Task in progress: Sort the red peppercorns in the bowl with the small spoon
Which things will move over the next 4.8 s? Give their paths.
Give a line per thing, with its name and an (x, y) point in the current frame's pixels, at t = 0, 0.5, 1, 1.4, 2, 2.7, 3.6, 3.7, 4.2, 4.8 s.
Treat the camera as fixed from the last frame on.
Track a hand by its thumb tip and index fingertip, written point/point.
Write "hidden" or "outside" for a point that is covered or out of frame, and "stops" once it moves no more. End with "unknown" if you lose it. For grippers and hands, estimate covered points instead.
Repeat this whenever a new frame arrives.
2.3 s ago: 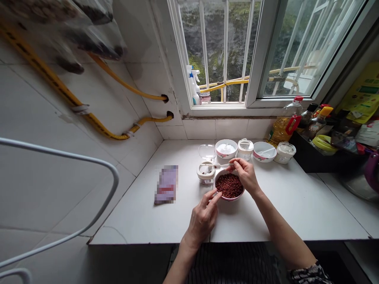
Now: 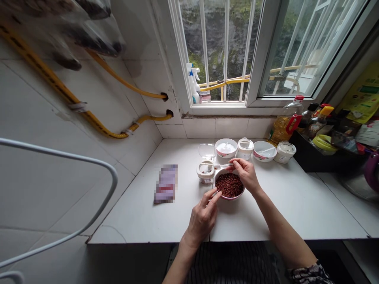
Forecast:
small white plastic spoon: (223, 166) (224, 169) (226, 178) (227, 176) (220, 164) (224, 178) (223, 179) (222, 180) (224, 179) (224, 172)
right hand: (232, 160)/(229, 163) (234, 164)/(229, 167) (231, 169)/(228, 174) (233, 167)/(230, 171) (232, 159)/(228, 161) (230, 171)/(227, 176) (229, 170)/(226, 174) (229, 170)/(226, 174) (230, 170)/(228, 173) (231, 164)/(230, 167)

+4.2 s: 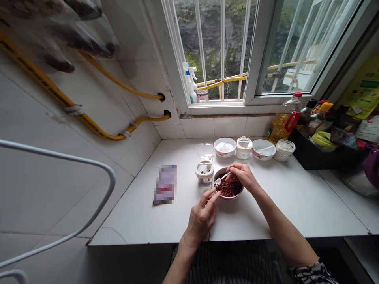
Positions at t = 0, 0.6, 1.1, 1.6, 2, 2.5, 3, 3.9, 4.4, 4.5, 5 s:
small white plastic spoon: (223, 178) (222, 172) (215, 165) (224, 182) (225, 180) (223, 169) (218, 167) (223, 179) stops
right hand: (229, 169)/(227, 172) (229, 163)/(228, 166) (226, 164)/(222, 165) (227, 171)/(226, 178) (231, 168)/(229, 172) (231, 159)/(229, 163) (229, 163)/(224, 165) (229, 168)/(227, 173) stops

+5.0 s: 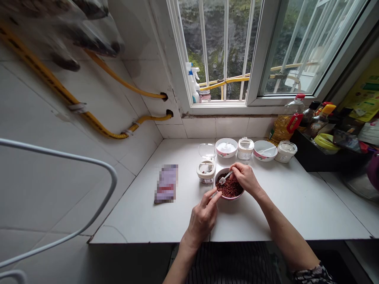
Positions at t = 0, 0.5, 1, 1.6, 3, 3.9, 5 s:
small white plastic spoon: (226, 177) (226, 177) (226, 178) (224, 171) (231, 177) (218, 162) (227, 182)
right hand: (232, 168)/(229, 172) (232, 167)/(229, 172) (232, 168)/(229, 173) (231, 161)/(231, 165) (237, 166)/(235, 172) (228, 157)/(225, 159) (232, 171)/(230, 178)

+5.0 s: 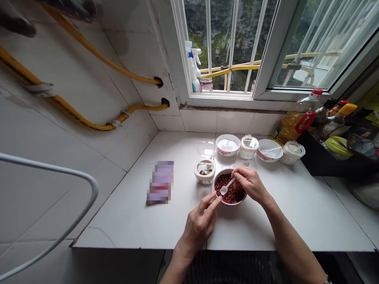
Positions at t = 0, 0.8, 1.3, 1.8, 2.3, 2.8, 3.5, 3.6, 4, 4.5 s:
small white plastic spoon: (228, 185) (229, 180) (227, 181) (226, 184) (225, 185) (226, 186) (228, 178) (228, 175) (212, 170) (235, 174)
right hand: (234, 173)/(232, 181) (235, 168)/(234, 173) (234, 169)/(233, 176) (231, 172)/(230, 178) (230, 173)/(229, 178) (231, 174)/(231, 180) (236, 166)/(234, 171) (237, 162)/(235, 167) (222, 170)/(215, 172) (243, 165)/(240, 170)

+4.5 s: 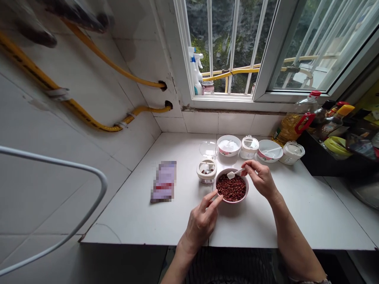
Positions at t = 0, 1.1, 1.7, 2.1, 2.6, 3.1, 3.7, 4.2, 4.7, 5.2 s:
small white plastic spoon: (236, 173) (233, 177) (230, 181) (230, 178) (229, 181) (229, 182) (230, 176) (217, 170) (231, 176) (229, 178)
right hand: (244, 165)/(241, 169) (239, 167)/(238, 171) (235, 169)/(233, 175) (237, 167)/(234, 173) (235, 169)/(234, 173) (234, 171)/(233, 176) (237, 164)/(235, 168) (226, 169)/(219, 172) (236, 168)/(234, 175) (235, 169)/(233, 174)

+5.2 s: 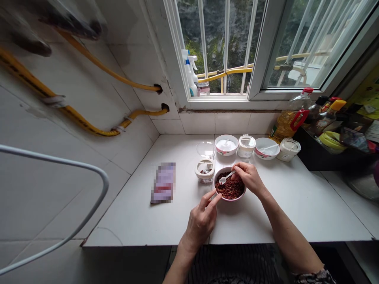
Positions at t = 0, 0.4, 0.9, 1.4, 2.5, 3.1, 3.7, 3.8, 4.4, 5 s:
small white plastic spoon: (227, 177) (225, 178) (225, 179) (223, 167) (229, 181) (229, 179) (229, 177) (229, 178) (225, 180) (226, 177)
right hand: (233, 167)/(231, 172) (230, 169)/(229, 175) (230, 168)/(230, 172) (231, 158)/(229, 162) (232, 169)/(231, 177) (233, 167)/(232, 174) (233, 165)/(232, 171) (232, 166)/(232, 171) (229, 169)/(229, 176) (232, 165)/(231, 170)

